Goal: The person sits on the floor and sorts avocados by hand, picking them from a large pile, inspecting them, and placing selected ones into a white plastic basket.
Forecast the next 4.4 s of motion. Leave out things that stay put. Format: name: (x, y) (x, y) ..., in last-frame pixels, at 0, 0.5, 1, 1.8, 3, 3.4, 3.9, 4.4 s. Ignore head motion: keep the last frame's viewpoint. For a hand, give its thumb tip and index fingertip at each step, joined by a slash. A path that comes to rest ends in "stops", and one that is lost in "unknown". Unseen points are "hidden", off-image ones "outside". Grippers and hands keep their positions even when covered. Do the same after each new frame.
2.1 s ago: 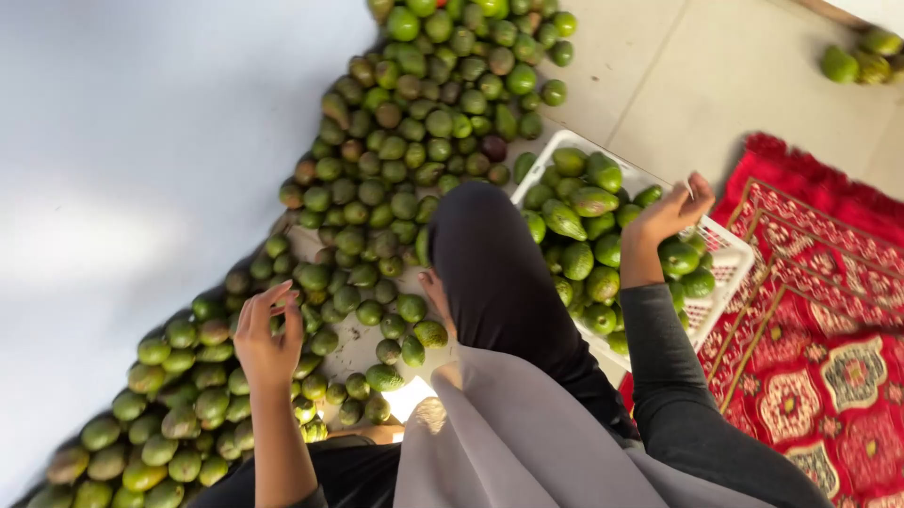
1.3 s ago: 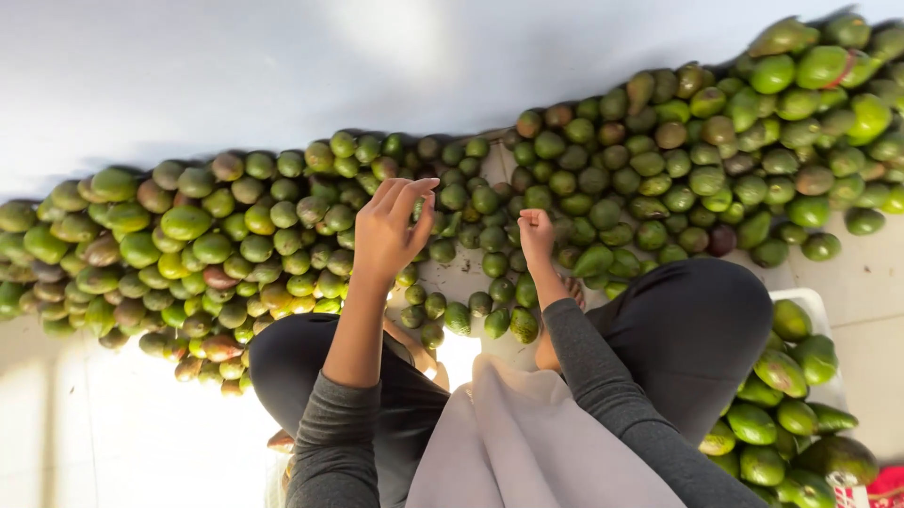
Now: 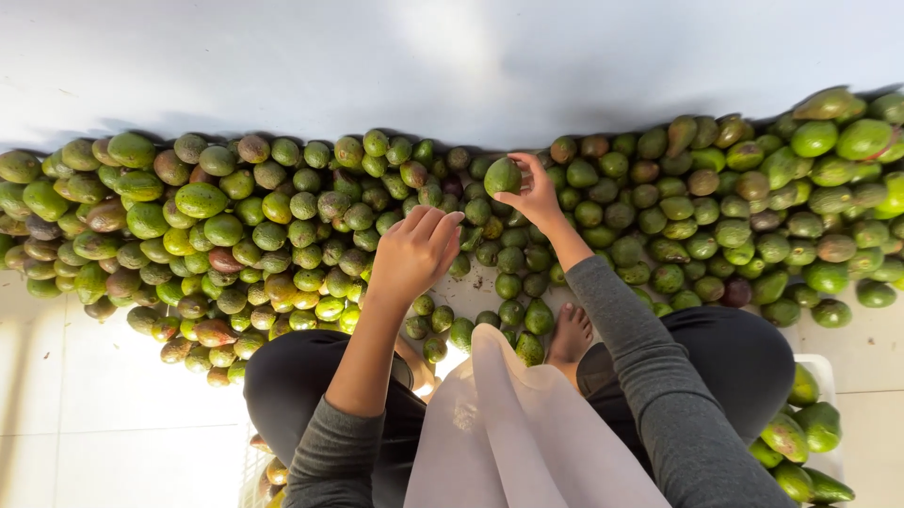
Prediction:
round green avocado: (501, 178) (530, 243) (523, 275) (530, 269) (550, 265) (564, 271) (544, 268) (547, 267)
left hand: (453, 228)/(454, 221) (523, 281)/(514, 219) (531, 307)/(521, 235) (534, 289)/(520, 234) (535, 281)/(523, 254) (541, 294)/(546, 240) (534, 279)/(538, 234) (512, 256)/(526, 241)
right hand: (496, 192)/(511, 155) (527, 271)/(541, 207) (532, 297)/(527, 263) (545, 292)/(557, 241) (545, 288)/(572, 247) (564, 296)/(580, 230) (573, 290)/(579, 241) (548, 298)/(565, 257)

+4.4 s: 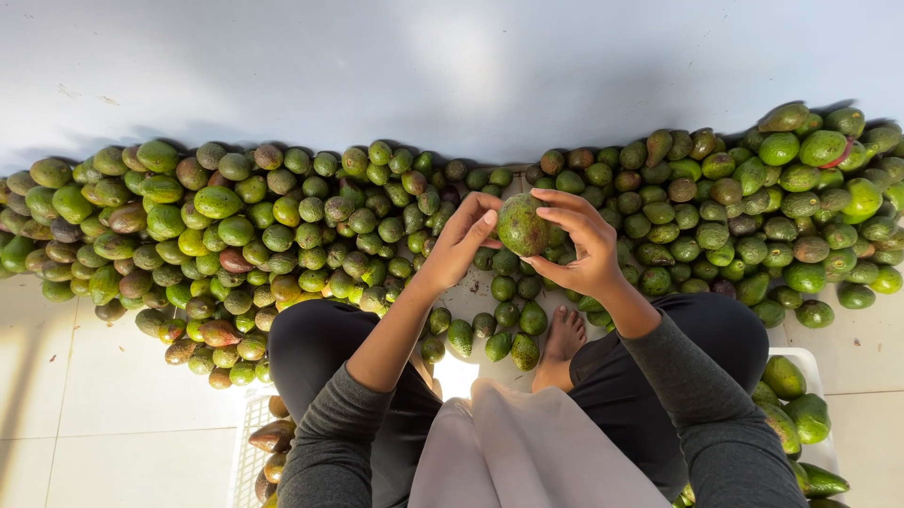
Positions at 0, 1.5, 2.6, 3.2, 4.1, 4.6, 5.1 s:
left hand: (492, 214)/(506, 206) (527, 255)/(520, 204) (522, 258)/(515, 203) (525, 256)/(532, 214) (528, 254)/(526, 208) (501, 218)/(500, 199) (535, 252)/(526, 194)
right hand: (525, 253)/(538, 210) (541, 257)/(558, 210) (525, 259)/(536, 211) (551, 238)/(554, 203) (547, 240)/(558, 200) (518, 251)/(518, 209) (551, 239)/(565, 198)

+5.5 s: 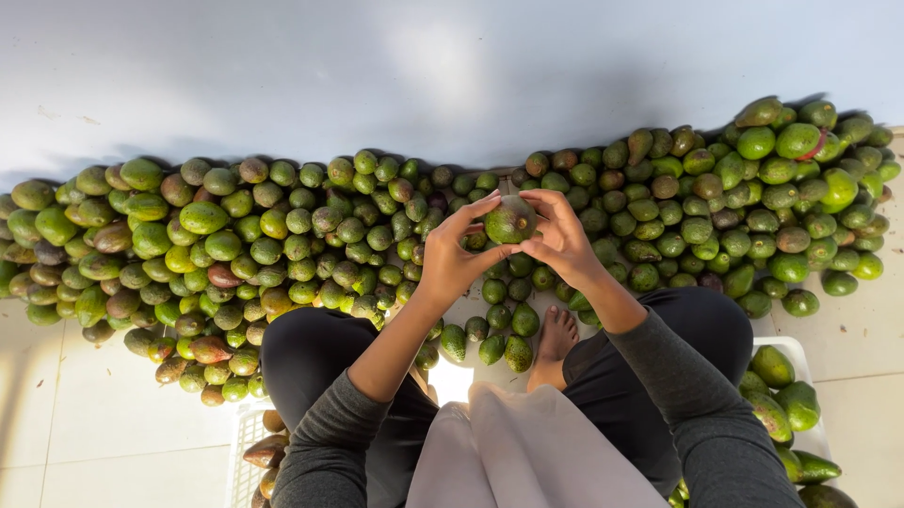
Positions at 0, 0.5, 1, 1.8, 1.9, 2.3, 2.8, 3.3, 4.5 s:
round green avocado: (510, 222) (667, 249) (804, 441) (762, 449) (765, 418) hidden hidden hidden hidden
yellow-green spotted avocado: hidden hidden hidden hidden hidden hidden hidden (486, 229) (477, 177)
left hand: (518, 245)/(496, 194) (555, 241)/(552, 192) (546, 265)/(557, 231) (540, 284)/(552, 254) (541, 284)/(550, 253) (497, 306)/(502, 277) (496, 318)/(490, 288) (499, 316)/(494, 284) (482, 204)/(446, 164)
right hand: (527, 238)/(526, 192) (715, 248)/(678, 215) (855, 474)/(835, 436) (790, 475)/(792, 466) (820, 441)/(813, 438) (743, 232)/(740, 226) (535, 217)/(534, 219) (483, 239)/(490, 220) (491, 181)/(481, 173)

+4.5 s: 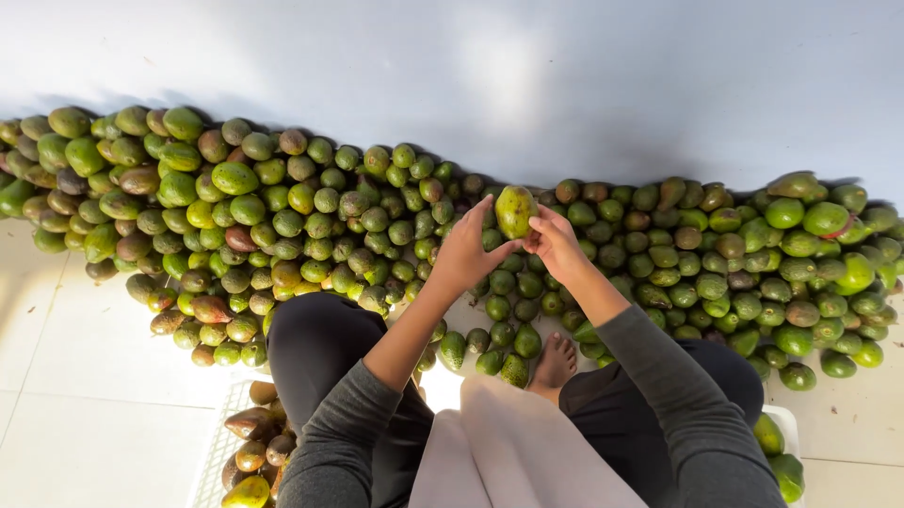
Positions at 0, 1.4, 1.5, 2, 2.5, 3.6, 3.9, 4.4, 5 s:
yellow-green spotted avocado: (516, 212) (551, 245) (545, 248) (544, 254) (549, 253) (527, 241) (549, 255) (527, 249) (334, 327)
left hand: (519, 242)/(490, 195) (544, 267)/(536, 208) (547, 271)/(539, 213) (522, 241)/(537, 239) (551, 283)/(555, 224) (526, 250)/(518, 229) (498, 238)/(526, 242) (535, 272)/(524, 217) (365, 322)/(310, 310)
right hand: (528, 217)/(518, 207) (540, 272)/(563, 219) (539, 272)/(557, 220) (532, 271)/(550, 226) (548, 268)/(545, 226) (526, 269)/(537, 243) (528, 284)/(565, 229) (558, 267)/(546, 227) (567, 250)/(543, 237)

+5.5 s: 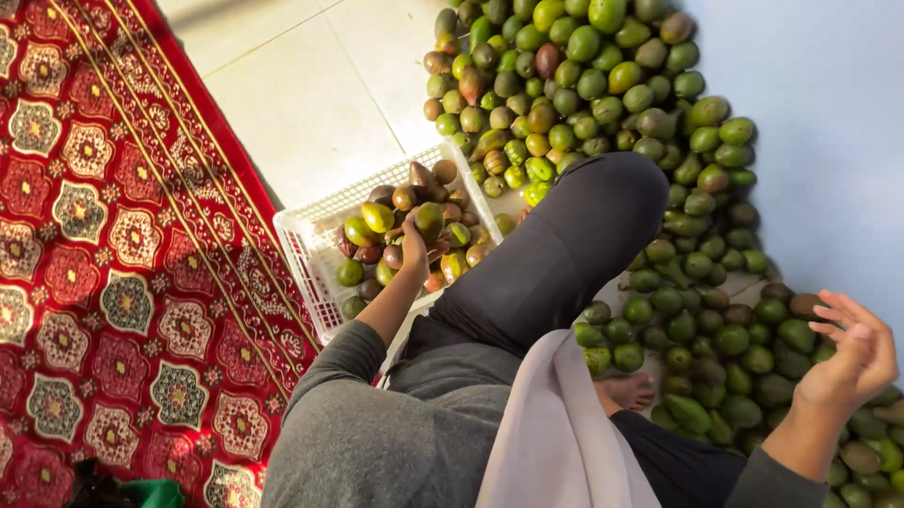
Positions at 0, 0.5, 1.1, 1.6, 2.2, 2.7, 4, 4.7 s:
yellow-green spotted avocado: (427, 222) (427, 240) (433, 238) (433, 238) (433, 238) hidden hidden hidden
small green avocado: hidden hidden hidden hidden (606, 113) outside (871, 363) (877, 363)
left hand: (407, 218)/(433, 223) (415, 243)/(442, 243) (511, 182)/(518, 186) (521, 193)/(522, 168) (613, 126)/(600, 101) (898, 296)/outside (850, 372)/(898, 342) (856, 366)/(902, 346)
right hand: (856, 319)/(840, 295) (851, 325)/(830, 301) (817, 316)/(813, 304) (782, 312)/(781, 303) (782, 311)/(786, 296) (827, 341)/(858, 324) (837, 383)/outside (847, 385)/outside

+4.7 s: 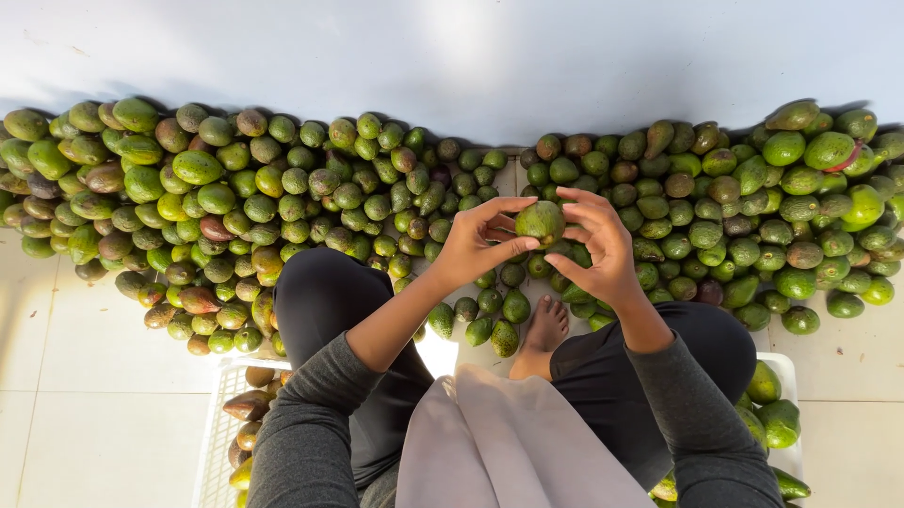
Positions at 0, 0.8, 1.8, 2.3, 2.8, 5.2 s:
small green avocado: (540, 223) (543, 228) (561, 218) (702, 273) (723, 400) hidden
large bright green avocado: (829, 151) (829, 151) (829, 151) (829, 151) hidden (729, 114)
left hand: (534, 240)/(534, 197) (532, 240)/(532, 202) (524, 219)/(536, 199) (516, 208)/(522, 185) (521, 211)/(527, 188) (452, 318)/(458, 280)
right hand: (549, 251)/(565, 207) (544, 253)/(562, 210) (578, 233)/(585, 194) (769, 260)/(719, 243) (775, 418)/(748, 400) (699, 124)/(741, 99)

